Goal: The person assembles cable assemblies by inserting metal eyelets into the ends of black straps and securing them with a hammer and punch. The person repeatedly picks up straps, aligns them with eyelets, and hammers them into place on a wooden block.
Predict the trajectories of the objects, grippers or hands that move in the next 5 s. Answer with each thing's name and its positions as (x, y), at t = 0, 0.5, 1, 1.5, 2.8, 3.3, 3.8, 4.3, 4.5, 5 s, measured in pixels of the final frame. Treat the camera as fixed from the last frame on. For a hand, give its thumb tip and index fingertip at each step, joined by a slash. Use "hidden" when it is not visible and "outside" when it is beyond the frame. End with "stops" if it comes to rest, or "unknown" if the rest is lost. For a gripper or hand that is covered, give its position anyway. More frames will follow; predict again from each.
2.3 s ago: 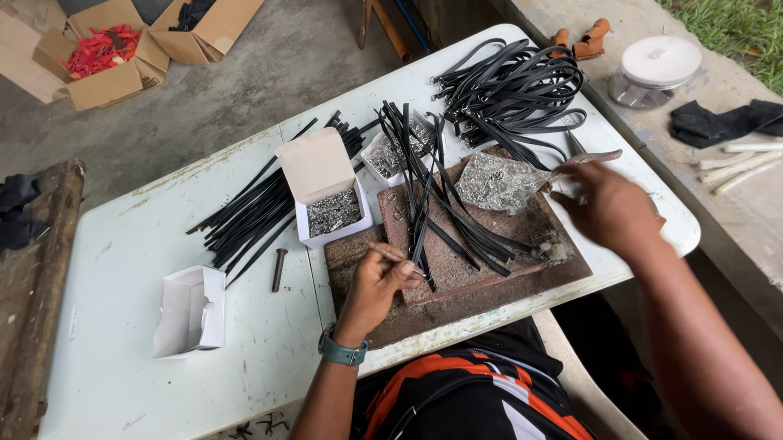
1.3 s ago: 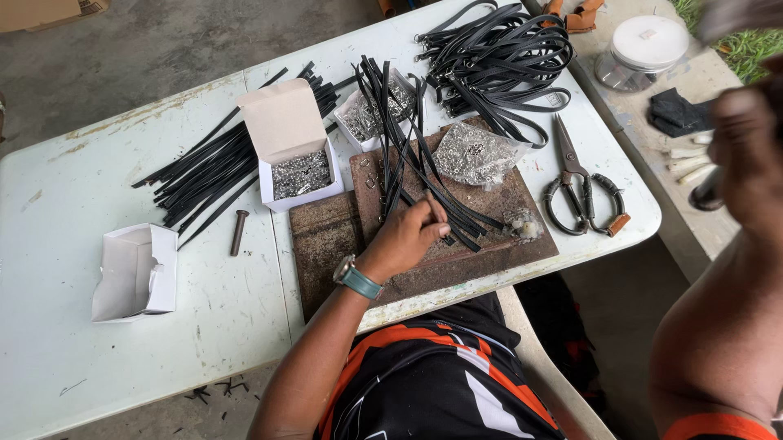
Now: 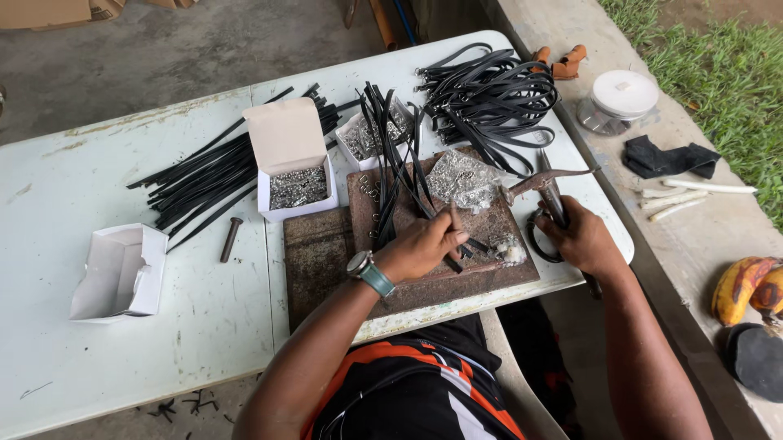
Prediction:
metal hammer: (553, 205) (556, 202) (550, 205) (551, 204) (499, 149) (575, 188) (642, 160) (761, 137) (752, 212) (647, 177)
thin metal punch: (456, 225) (386, 222) (415, 217) (405, 226) (419, 242) (404, 243) (438, 229) (437, 231) (448, 235) (438, 225)
left hand: (467, 234)/(455, 238) (397, 236)/(392, 237) (423, 232)/(415, 235) (409, 240)/(403, 243) (423, 260)/(416, 257) (414, 245)/(406, 249) (450, 244)/(446, 242) (450, 241)/(440, 239) (452, 250)/(445, 245) (455, 237)/(440, 235)
right hand: (538, 220)/(550, 216) (541, 220)/(555, 217) (536, 222)/(553, 221) (538, 221)/(550, 209) (517, 183)/(507, 165) (561, 211)/(582, 210) (608, 180)/(630, 168) (689, 183)/(701, 204) (645, 199)/(658, 203) (624, 193)/(651, 168)

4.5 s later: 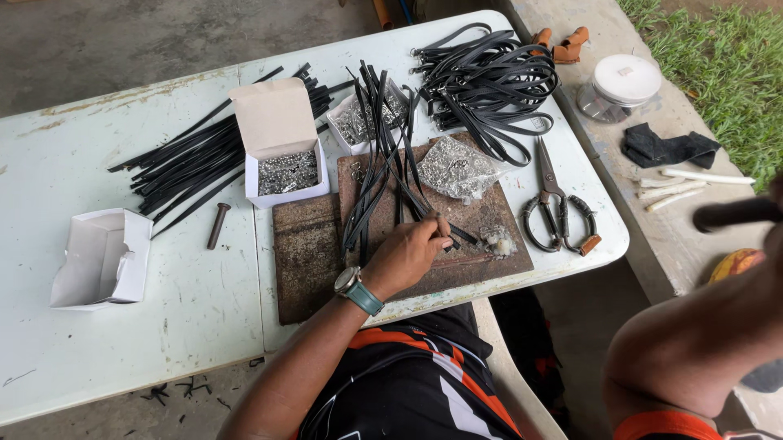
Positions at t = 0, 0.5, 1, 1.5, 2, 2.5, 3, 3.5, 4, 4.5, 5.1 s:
metal hammer: (749, 213) (649, 175) (596, 188) (553, 199) (542, 211) (705, 175) (774, 237) outside (617, 181) (587, 178) (557, 191)
thin metal punch: (443, 229) (434, 218) (440, 224) (463, 227) (472, 236) (461, 224) (467, 223) (484, 234) (465, 213) (472, 117) (423, 134)
small bunch of black straps: (387, 163) (387, 163) (387, 163) (387, 163) (387, 163) (387, 163) (387, 163) (387, 163) (387, 163) (406, 170) (396, 176)
left hand: (446, 243)/(439, 239) (449, 230)/(435, 228) (449, 236)/(444, 231) (456, 244)/(458, 222) (456, 240)/(458, 236) (468, 235)/(456, 230) (468, 241)/(461, 235) (477, 243)/(473, 238) (472, 218)/(462, 219) (447, 130)/(445, 132) (404, 153)/(406, 143)
right hand: (642, 197)/(655, 201) (623, 190)/(652, 166) (666, 214)/(683, 207) (565, 225)/(572, 220) (557, 218)/(553, 210) (656, 193)/(700, 186) (691, 227)/(705, 222) outside (590, 203)/(609, 171) (563, 195)/(586, 171) (550, 205)/(566, 189)

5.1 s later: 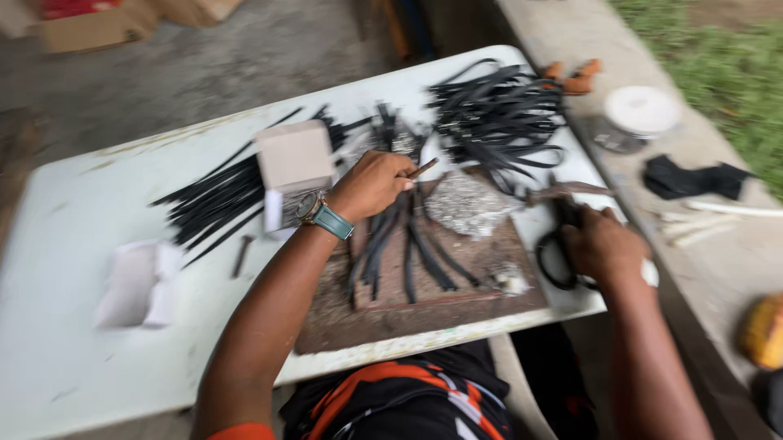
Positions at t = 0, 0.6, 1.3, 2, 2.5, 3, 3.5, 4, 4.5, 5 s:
metal hammer: (570, 218) (552, 220) (554, 227) (557, 238) stops
thin metal punch: (421, 169) (300, 200) (295, 209) stops
small bunch of black straps: (398, 208) (385, 196) stops
single black strap: hidden hidden (366, 229) (373, 213) (377, 226) (371, 228) (371, 228) (373, 223) (378, 226) (388, 234)
left hand: (408, 182)/(411, 172) (297, 204)/(305, 199) (344, 273)/(339, 272) (389, 258)/(385, 254) (386, 260)/(383, 255) (378, 259)/(373, 255) (377, 262)/(373, 259) (384, 250)/(384, 248) (393, 257)/(390, 255) (378, 254)/(385, 229)
right hand: (566, 230)/(584, 212) (532, 224)/(536, 208) (517, 214)/(520, 209) (457, 240)/(452, 229) (415, 267)/(415, 259) (403, 274)/(404, 268) (402, 276)/(405, 271) (399, 280)/(402, 273) (398, 273)/(403, 269) (403, 273)/(398, 267)

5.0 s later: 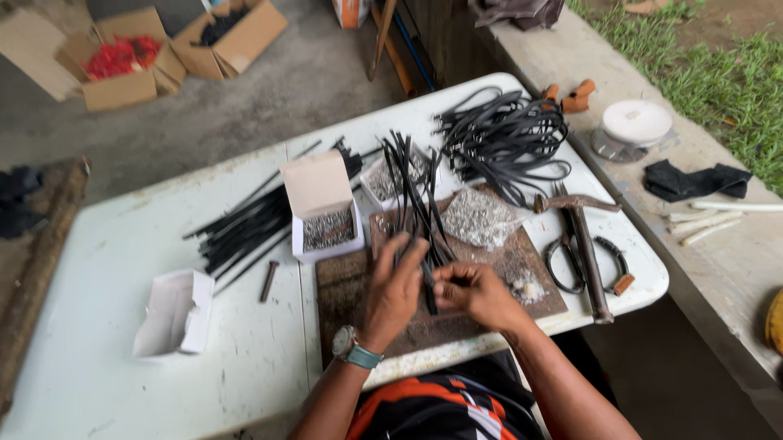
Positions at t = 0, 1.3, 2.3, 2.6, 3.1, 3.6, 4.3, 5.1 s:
single black strap: (422, 251) (437, 238) (440, 242) (526, 222) (476, 232) (487, 232) (511, 226) (470, 226)
left hand: (416, 268)/(421, 245) (431, 282)/(435, 289) (425, 291)/(425, 302) (399, 272)/(401, 273) (318, 279)/(319, 280) (381, 225)/(389, 221) (421, 223)/(411, 221) (392, 270)/(394, 272)
right hand: (438, 288)/(432, 283) (439, 270)/(436, 265) (434, 278)/(433, 273) (495, 254)/(499, 251) (453, 272)/(456, 271) (466, 270)/(464, 265) (491, 257)/(491, 253) (441, 270)/(439, 265)

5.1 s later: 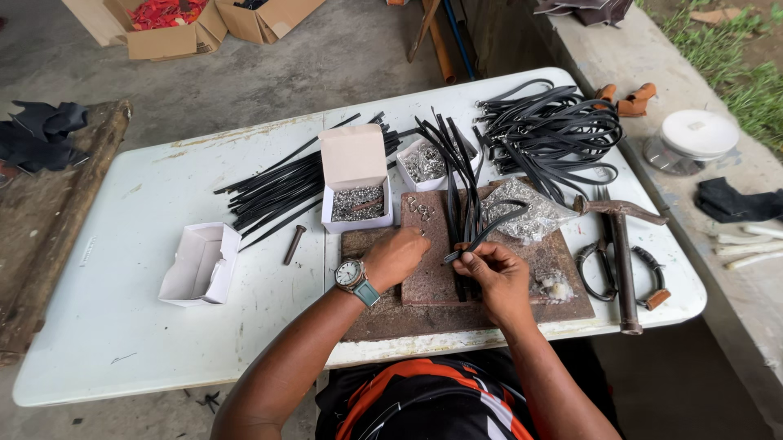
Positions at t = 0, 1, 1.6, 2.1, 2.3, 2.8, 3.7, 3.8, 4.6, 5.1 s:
single black strap: (504, 216) (502, 215) (505, 217) (504, 217) (505, 217) (499, 214) (490, 209) (490, 196) (483, 206) (533, 199)
small metal clasp: hidden (431, 253) (443, 247) (442, 250) (446, 252) (449, 254) (443, 254) (448, 249) (448, 243) (397, 235)
left hand: (416, 250)/(417, 253) (434, 253)/(435, 250) (439, 253)/(437, 244) (444, 261)/(443, 245) (446, 262)/(444, 246) (445, 264)/(447, 249) (444, 260)/(438, 256) (447, 260)/(442, 251) (448, 245)/(444, 228) (396, 235)/(396, 229)
right hand: (468, 256)/(466, 251) (467, 253)/(465, 249) (473, 246)/(470, 241) (472, 247)/(467, 242) (470, 248)/(465, 245) (459, 253)/(457, 246) (451, 257)/(452, 255) (456, 251)/(456, 249) (456, 246)/(457, 242) (686, 206)/(686, 204)

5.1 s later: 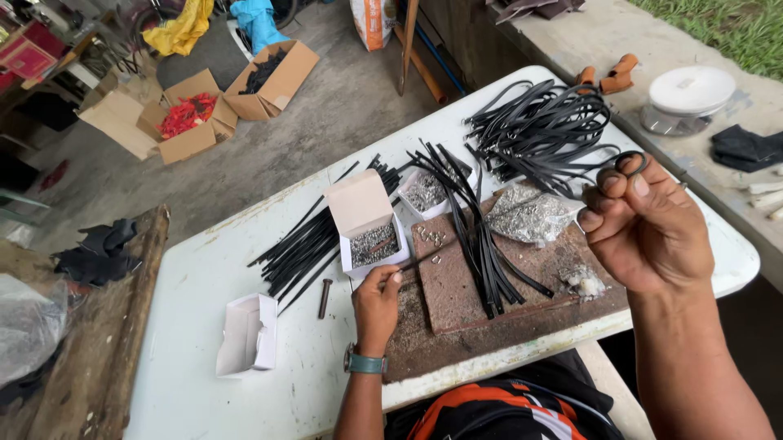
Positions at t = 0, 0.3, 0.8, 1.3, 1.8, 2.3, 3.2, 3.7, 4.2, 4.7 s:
single black strap: (508, 210) (477, 173) (481, 217) (462, 238) (489, 231) (484, 244) (458, 295) (461, 309) (421, 305) (423, 274)
small metal clasp: (399, 271) (438, 266) (456, 276) (449, 290) (455, 289) (458, 292) (437, 300) (435, 313) hidden hidden
left hand: (397, 272)/(397, 266) (435, 272)/(433, 270) (450, 277)/(451, 275) (443, 291)/(448, 281) (449, 295)/(451, 288) (458, 300)/(456, 281) (434, 302)/(440, 296) (436, 319)/(434, 311) (388, 328)/(393, 322) (376, 336)/(377, 329)
right hand: (641, 187)/(639, 186) (492, 292)/(496, 286) (467, 286)/(473, 281) (458, 295)/(468, 288) (464, 293)/(471, 285) (466, 287)/(480, 266) (448, 311)/(447, 294) (441, 322)/(446, 308) (439, 312)/(432, 289) (402, 317)/(390, 321)

